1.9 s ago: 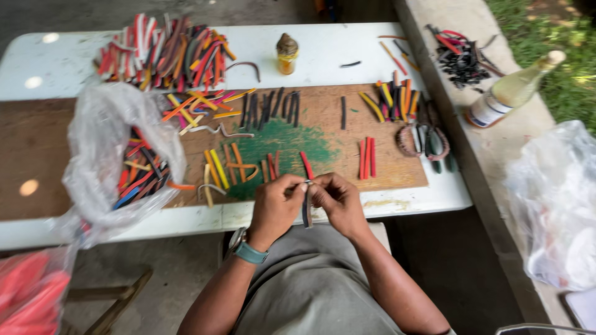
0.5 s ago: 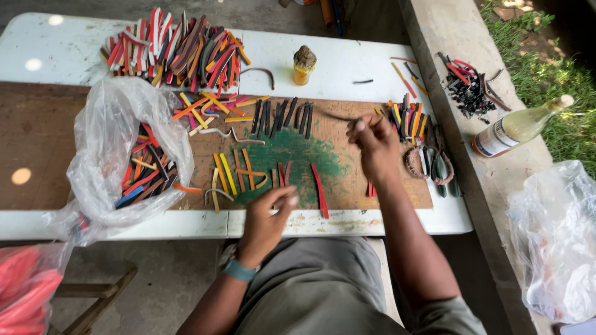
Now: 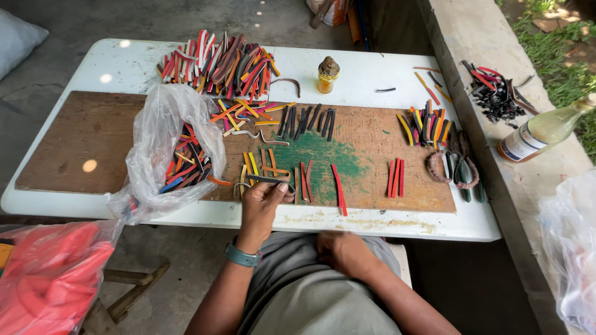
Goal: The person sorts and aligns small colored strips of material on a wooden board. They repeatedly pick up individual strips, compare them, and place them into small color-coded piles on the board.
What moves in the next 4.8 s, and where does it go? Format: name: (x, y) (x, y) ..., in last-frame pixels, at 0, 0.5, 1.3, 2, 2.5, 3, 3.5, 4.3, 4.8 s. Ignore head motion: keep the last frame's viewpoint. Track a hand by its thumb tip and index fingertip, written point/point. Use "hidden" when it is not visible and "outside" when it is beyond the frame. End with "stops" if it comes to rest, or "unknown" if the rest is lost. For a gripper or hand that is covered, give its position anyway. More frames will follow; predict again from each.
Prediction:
black strip: (269, 181) (284, 187) (308, 177) (326, 178) (321, 183) (323, 181) (324, 180) (325, 188) (326, 190)
reddish-brown strip: (309, 181) (309, 181) (338, 171) (326, 178) (323, 181) (326, 180) (325, 181) (325, 188) (327, 189)
left hand: (283, 186)/(289, 180) (290, 199)/(288, 198) (307, 193)/(307, 182) (320, 191)/(325, 169) (317, 196)/(322, 172) (318, 201)/(326, 170) (319, 202)/(325, 168) (320, 196)/(325, 175) (320, 198)/(324, 180)
right hand: (318, 261)/(320, 252) (331, 185)/(333, 181) (340, 165)/(338, 166) (328, 202)/(329, 171) (323, 208)/(325, 174) (326, 209)/(327, 174) (324, 210)/(328, 175) (330, 202)/(336, 177) (327, 206)/(332, 182)

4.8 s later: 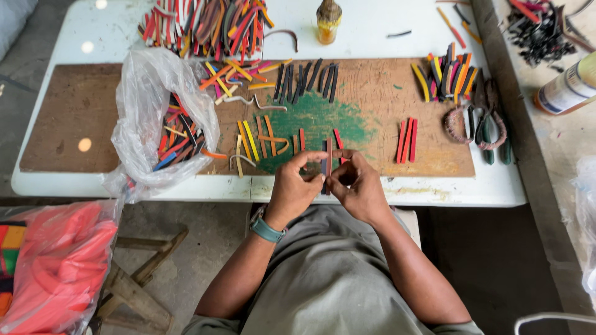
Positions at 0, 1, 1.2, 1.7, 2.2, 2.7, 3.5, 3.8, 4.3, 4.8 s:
black strip: (324, 167) (324, 176) (324, 176) (329, 172) (327, 184) (335, 188) (333, 191) (332, 192) (331, 194) (337, 192)
reddish-brown strip: (330, 164) (329, 177) (328, 177) (333, 172) (331, 186) (340, 189) (338, 191) (336, 193) (335, 195) (342, 192)
left hand: (322, 175)/(325, 154) (322, 174)/(315, 151) (323, 174)/(315, 154) (327, 176)/(320, 163) (328, 173)/(317, 158) (330, 169)/(318, 151) (330, 166)/(324, 151) (330, 165)/(324, 150) (333, 167)/(330, 154) (332, 177)/(322, 163)
right hand: (330, 182)/(335, 155) (334, 177)/(337, 158) (335, 175)/(339, 158) (334, 180)/(338, 160) (341, 170)/(341, 166) (343, 173)/(344, 168) (342, 171)/(341, 167) (340, 170)/(339, 167) (338, 173)/(341, 173) (345, 175)/(346, 170)

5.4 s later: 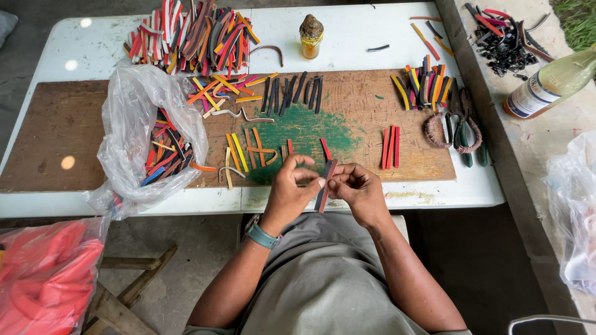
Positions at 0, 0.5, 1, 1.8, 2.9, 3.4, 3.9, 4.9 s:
black strip: (323, 185) (415, 87) hidden hidden hidden hidden hidden hidden
reddish-brown strip: (327, 186) (420, 86) hidden hidden hidden hidden hidden hidden
black strip: hidden hidden hidden hidden (269, 184) (267, 187) (277, 188) (316, 190)
left hand: (321, 180)/(312, 163) (316, 167)/(304, 145) (303, 164)/(298, 157) (312, 165)/(319, 165) (275, 188)/(271, 181) (268, 188)/(267, 178) (280, 193)/(273, 178) (319, 195)/(310, 181)
right hand: (333, 183)/(332, 173) (423, 91)/(434, 83) (423, 69)/(422, 64) (347, 137)/(348, 131) (301, 226)/(294, 193) (296, 244)/(306, 238) (285, 236)/(305, 240) (358, 190)/(368, 197)

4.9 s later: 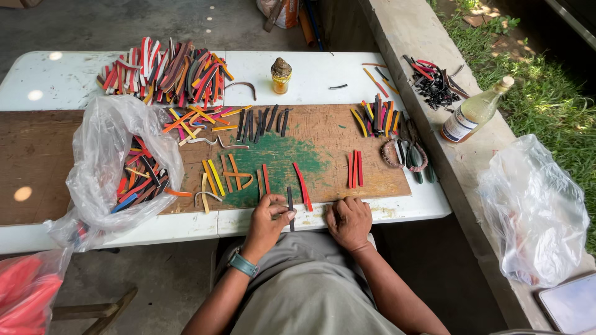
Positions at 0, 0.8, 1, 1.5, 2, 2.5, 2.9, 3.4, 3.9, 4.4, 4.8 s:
black strip: (291, 208) (289, 212) (283, 210) (272, 211) (266, 207) (267, 207) (272, 207) (271, 205) (277, 194) (283, 190) (277, 195)
curved orange strip: (241, 175) (241, 175) (241, 175) (241, 175) (241, 175) (241, 175) (238, 168) (267, 184) (283, 202) (285, 207) (302, 212)
left hand: (294, 213)/(285, 200) (289, 220)/(283, 209) (284, 215)/(276, 205) (275, 217)/(264, 204) (267, 212)/(248, 191) (265, 211)/(239, 183) (269, 210)/(242, 181) (272, 207)/(267, 200) (283, 210)/(284, 199) (284, 201)/(286, 198) (280, 205)/(283, 196)
right hand: (329, 206)/(338, 212) (329, 211)/(337, 216) (326, 209)/(335, 216) (329, 209)/(337, 215) (329, 209)/(336, 213) (275, 175)/(279, 161) (239, 169)/(232, 158) (283, 188)/(288, 185) (291, 216)/(297, 213) (292, 231)/(286, 218) (303, 223)/(298, 198)

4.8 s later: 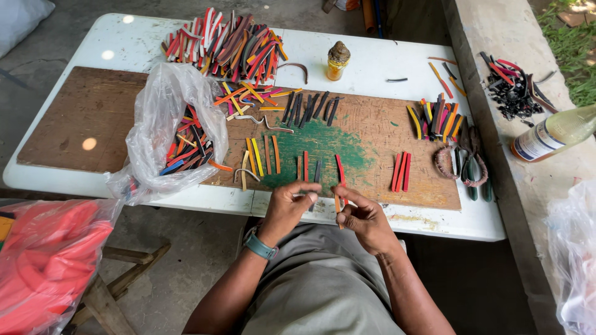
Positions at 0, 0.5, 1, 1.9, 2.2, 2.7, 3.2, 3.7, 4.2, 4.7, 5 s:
black strip: (315, 184) (330, 190) (329, 189) (334, 191) (331, 191) (333, 192) (328, 201) (330, 204) (332, 215) (329, 217) (328, 219)
curved orange strip: (338, 205) (336, 193) (336, 194) (339, 193) (339, 193) (343, 190) (339, 198) (339, 202) (342, 213) (339, 214) (338, 216)
left hand: (317, 195)/(321, 186) (327, 209)/(333, 186) (326, 211)/(332, 183) (329, 210)/(333, 180) (330, 208)/(329, 179) (332, 203)/(327, 179) (329, 200)/(326, 184) (332, 200)/(331, 186) (330, 203)/(332, 192) (332, 208)/(332, 192) (332, 209)/(331, 195)
right hand: (338, 217)/(336, 190) (334, 219)/(340, 183) (334, 219)/(341, 182) (333, 217)/(340, 179) (336, 210)/(341, 179) (339, 205)/(352, 183) (339, 208)/(344, 188) (340, 201)/(337, 193) (342, 206)/(348, 192) (340, 208)/(347, 195) (339, 209)/(345, 197)

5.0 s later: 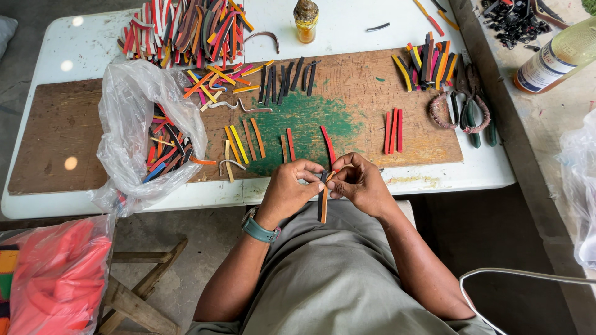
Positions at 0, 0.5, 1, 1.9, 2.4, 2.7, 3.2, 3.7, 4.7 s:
black strip: (321, 195) (323, 197) (322, 199) (327, 186) (332, 175) hidden hidden hidden hidden
curved orange strip: (325, 193) (326, 196) (325, 198) (331, 184) (343, 176) (446, 53) (425, 57) stops
left hand: (323, 184)/(320, 169) (322, 175)/(325, 173) (325, 177)/(323, 178) (323, 167)/(322, 162) (331, 173)/(322, 153) (322, 174)/(319, 164) (307, 182)/(305, 176) (257, 174)/(252, 168) (241, 173)/(236, 171)
right hand: (331, 183)/(336, 169) (334, 175)/(332, 173) (332, 173)/(334, 177) (329, 181)/(331, 168) (332, 164)/(336, 156) (446, 54)/(449, 50) (371, 68)/(362, 60) (273, 125)/(267, 119) (285, 120)/(281, 115)

